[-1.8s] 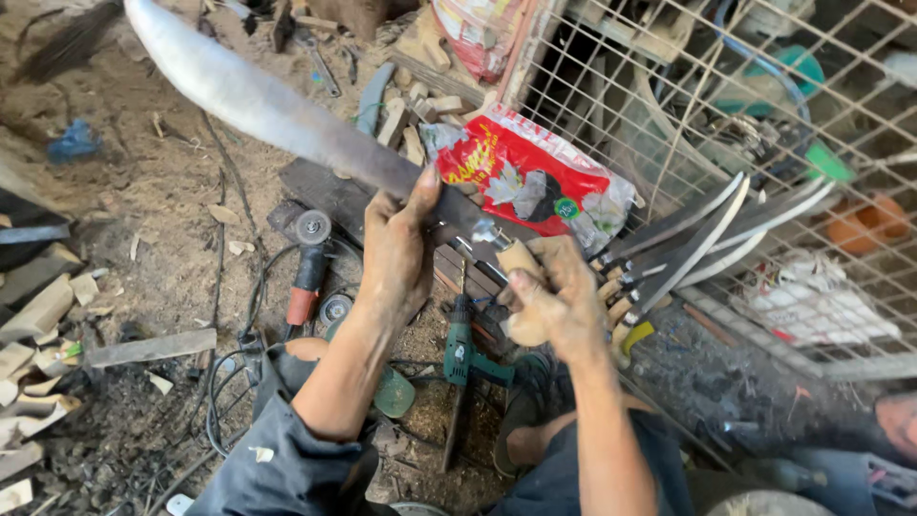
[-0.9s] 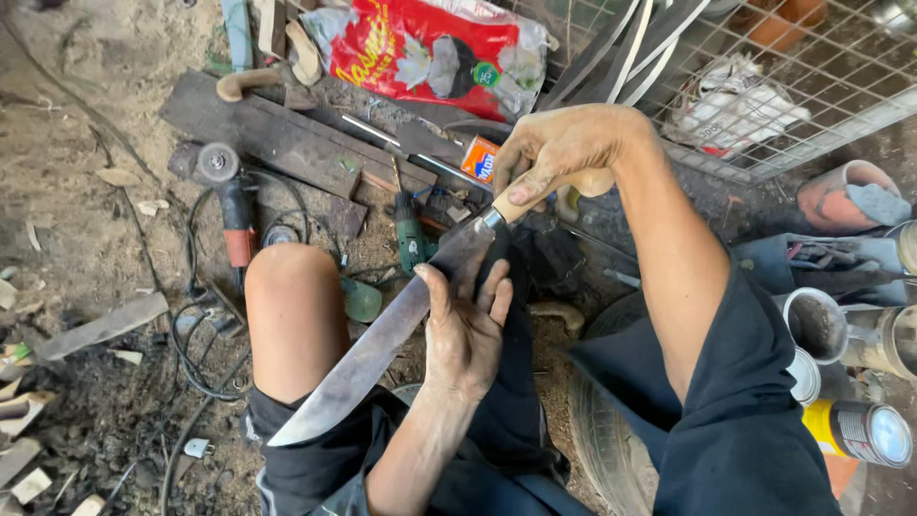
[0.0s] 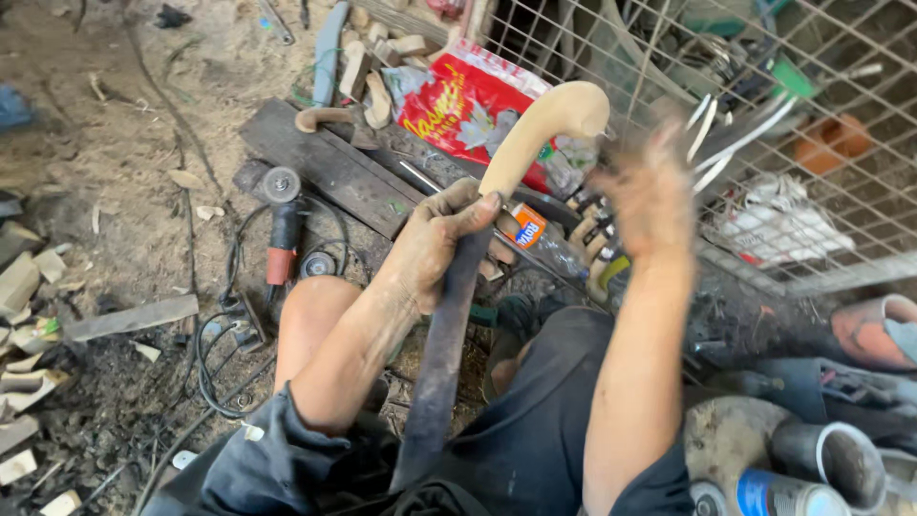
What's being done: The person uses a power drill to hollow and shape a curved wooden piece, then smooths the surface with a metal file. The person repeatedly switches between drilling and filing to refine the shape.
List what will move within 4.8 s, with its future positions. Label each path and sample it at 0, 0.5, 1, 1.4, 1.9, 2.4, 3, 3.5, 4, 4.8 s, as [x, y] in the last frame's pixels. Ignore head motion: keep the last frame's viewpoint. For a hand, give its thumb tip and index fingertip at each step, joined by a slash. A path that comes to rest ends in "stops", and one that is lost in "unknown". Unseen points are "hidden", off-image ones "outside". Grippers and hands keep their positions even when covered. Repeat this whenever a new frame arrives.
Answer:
machete with curved wooden handle: [467, 258] [451, 302] [446, 318] [445, 321] [449, 315] [452, 317] [454, 321] stops
left hand: [490, 203]/[500, 211] [443, 261]/[466, 256] [442, 275]/[454, 272] [423, 278]/[442, 268] [447, 280]/[457, 279] [452, 281]/[462, 276] [452, 287]/[463, 282] [454, 287]/[462, 280] [466, 292]/[474, 283] [461, 283]/[467, 283]
right hand: [673, 110]/[643, 89] [486, 201]/[473, 189] [471, 220]/[460, 211] [471, 224]/[458, 218] [500, 204]/[483, 196] [508, 205]/[485, 200] [504, 221]/[485, 216] [510, 218]/[493, 215] [536, 201]/[505, 196] [519, 217]/[495, 213]

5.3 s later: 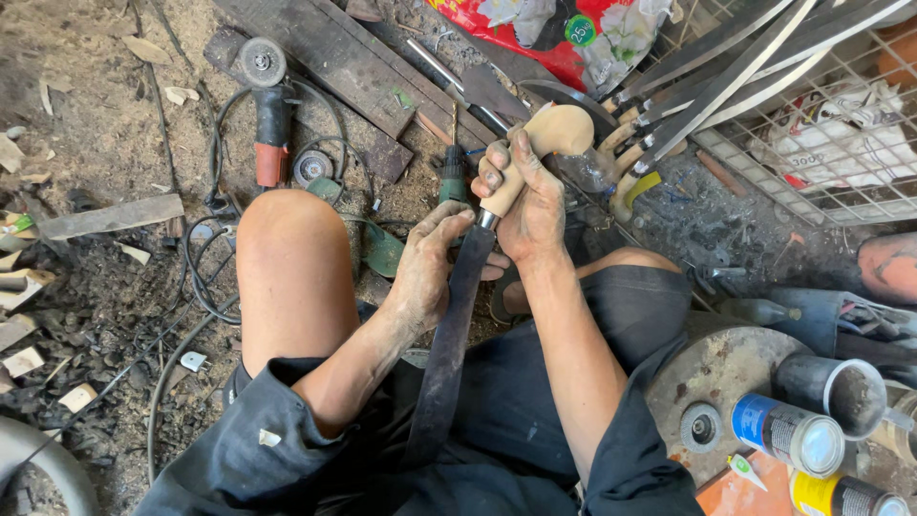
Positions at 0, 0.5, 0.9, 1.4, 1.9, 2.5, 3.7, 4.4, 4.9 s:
machete with curved wooden handle: [473, 258] [469, 260] [472, 257] [466, 260] [408, 212] [423, 118] [415, 116] [419, 110] [438, 109]
left hand: [466, 214]/[480, 213] [481, 215]/[492, 220] [472, 210]/[486, 221] [470, 203]/[481, 216] [413, 86]/[427, 100] outside outside outside [418, 8]/[454, 9]
right hand: [527, 136]/[513, 140] [530, 131]/[508, 131] [533, 122]/[512, 133] [520, 127]/[498, 139] [491, 164]/[446, 157] [431, 140]/[394, 173] [434, 177]/[394, 195] [437, 178]/[399, 201] [441, 173]/[413, 197]

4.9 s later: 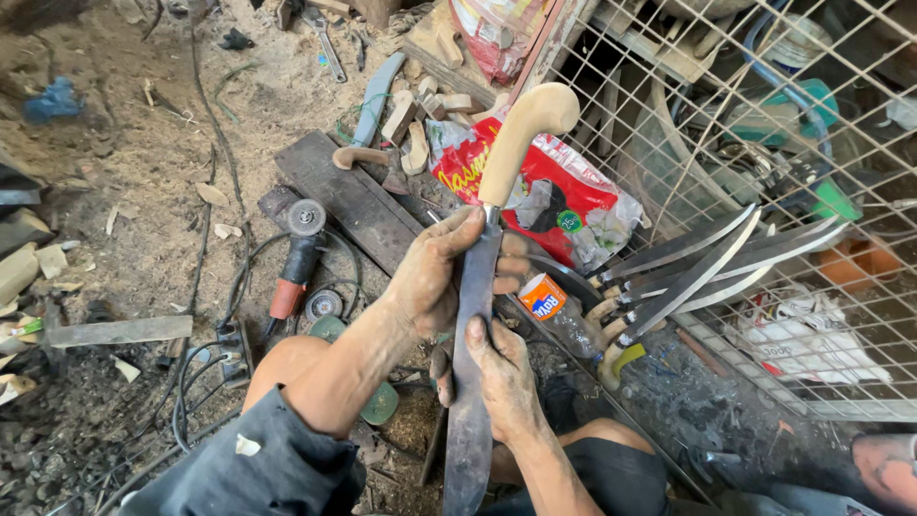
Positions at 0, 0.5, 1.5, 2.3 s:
machete with curved wooden handle: [479, 280] [515, 328] [493, 361] [451, 411]
left hand: [477, 218]/[500, 219] [535, 275]/[550, 302] [504, 318]/[517, 328] [467, 371]/[476, 362]
right hand: [475, 327]/[446, 342] [607, 250]/[597, 200] [544, 278]/[528, 256] [480, 345]/[470, 318]

